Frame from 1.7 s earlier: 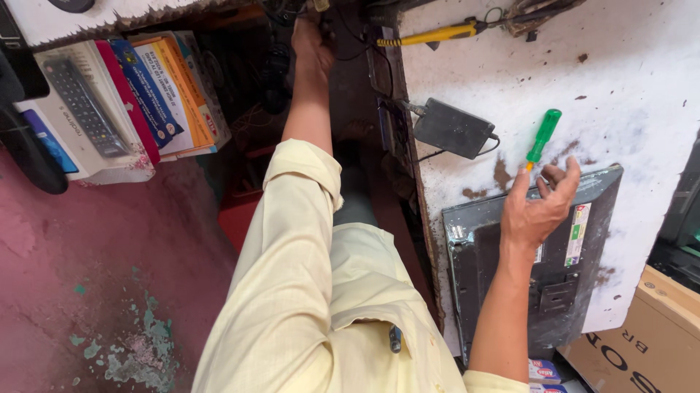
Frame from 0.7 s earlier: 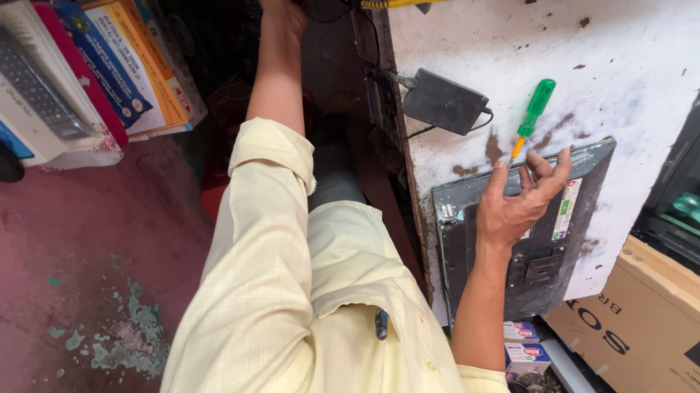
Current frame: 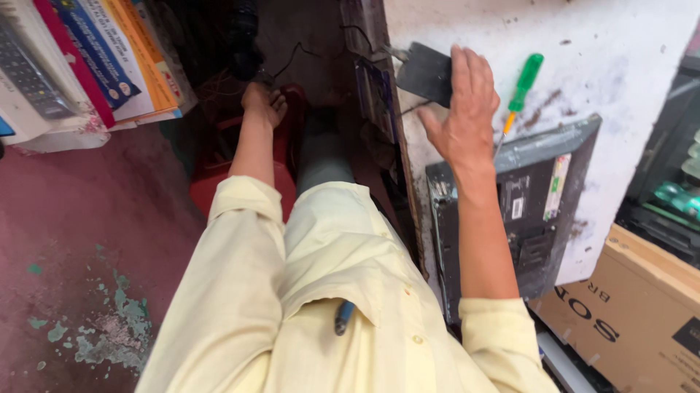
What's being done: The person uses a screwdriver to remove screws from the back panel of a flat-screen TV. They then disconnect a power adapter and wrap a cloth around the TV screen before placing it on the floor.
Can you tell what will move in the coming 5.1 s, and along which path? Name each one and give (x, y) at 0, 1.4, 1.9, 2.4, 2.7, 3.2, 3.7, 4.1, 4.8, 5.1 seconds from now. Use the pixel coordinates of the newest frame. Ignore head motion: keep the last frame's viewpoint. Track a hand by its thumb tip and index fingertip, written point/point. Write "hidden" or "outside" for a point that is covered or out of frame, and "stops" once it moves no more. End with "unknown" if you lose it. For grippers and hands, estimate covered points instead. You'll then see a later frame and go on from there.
black power adapter with cable: (431, 74) (428, 229) (350, 201) (377, 252) (390, 278) (416, 277) (424, 201) (430, 275) (427, 256) (430, 204)
left hand: (261, 86)/(271, 87) (457, 366)/(451, 353) unknown
right hand: (418, 114)/(458, 49) (452, 228)/(425, 204) (377, 286)/(366, 279) (454, 316)/(465, 308) (464, 307)/(483, 303) (464, 295)/(464, 247) (423, 320)/(426, 306) (532, 305)/(544, 304) (535, 234)/(522, 219) (396, 274)/(395, 265)

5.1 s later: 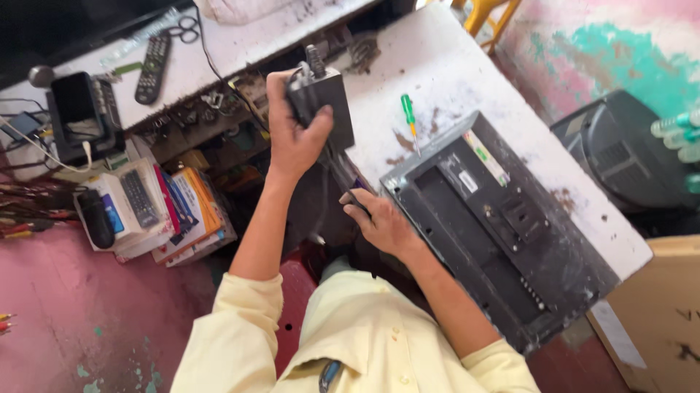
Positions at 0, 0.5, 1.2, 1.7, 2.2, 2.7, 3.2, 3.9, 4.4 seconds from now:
black power adapter with cable: (323, 111) (372, 191) (316, 143) (359, 206) (353, 142) (379, 108) (388, 86) hidden hidden
left hand: (326, 105)/(304, 80) (372, 185)/(389, 157) (318, 149)/(308, 127) (357, 188)/(374, 179) (363, 129)/(364, 123) (387, 112)/(372, 99) (417, 94)/(396, 71) outside (655, 351)/(639, 386)
right hand: (351, 203)/(349, 198) (390, 186)/(401, 162) (348, 222)/(350, 222) (370, 176)/(383, 169) (392, 119)/(399, 114) (433, 214)/(431, 211) (551, 317)/(552, 316) outside outside

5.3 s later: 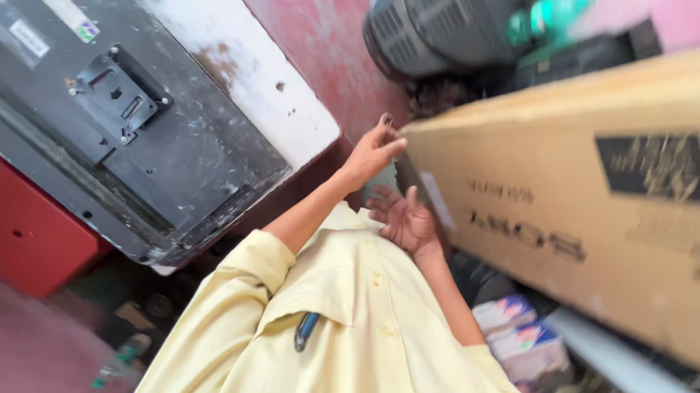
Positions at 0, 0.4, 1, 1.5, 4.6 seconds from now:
left hand: (395, 136)/(395, 138) (329, 23)/(334, 63) outside outside unknown
right hand: (410, 186)/(375, 189) (465, 45)/(469, 34) outside outside unknown

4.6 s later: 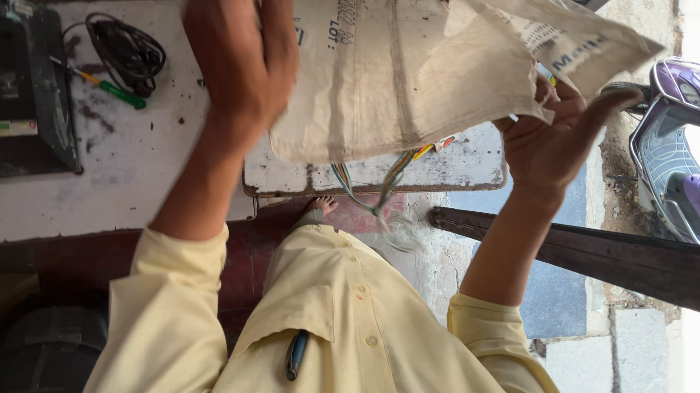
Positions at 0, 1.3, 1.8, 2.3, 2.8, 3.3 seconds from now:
white woven bag with striped handles: (410, 71) (552, 208) outside outside outside outside
right hand: (633, 111)/(535, 68) (663, 297)/(671, 298) outside outside outside outside

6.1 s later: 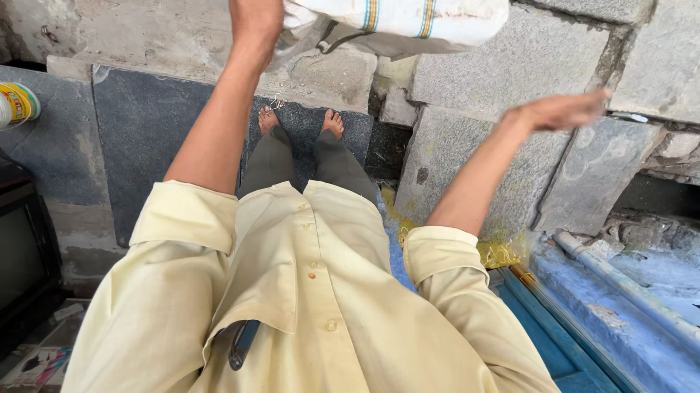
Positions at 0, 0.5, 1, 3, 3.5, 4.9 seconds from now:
white woven bag with striped handles: (388, 22) (410, 49) (405, 32) (272, 15) (79, 147) outside
right hand: (615, 86)/(613, 96) (482, 29)/(449, 24) (539, 12)/outside outside (158, 50)/outside outside

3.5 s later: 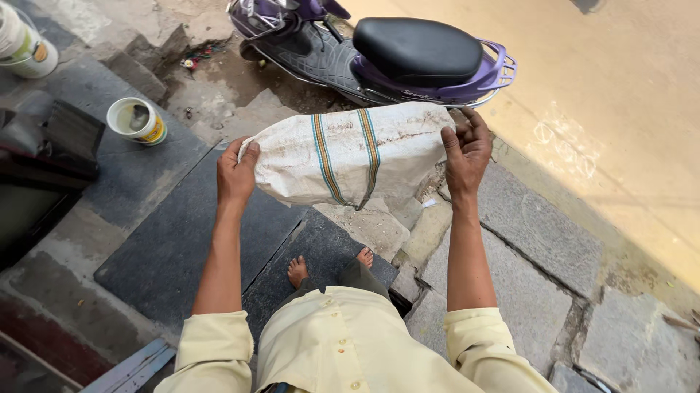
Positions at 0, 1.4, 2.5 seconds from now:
white woven bag with striped handles: (348, 153) outside outside
left hand: (255, 144)/(256, 140) outside outside
right hand: (444, 134)/(461, 111) outside outside

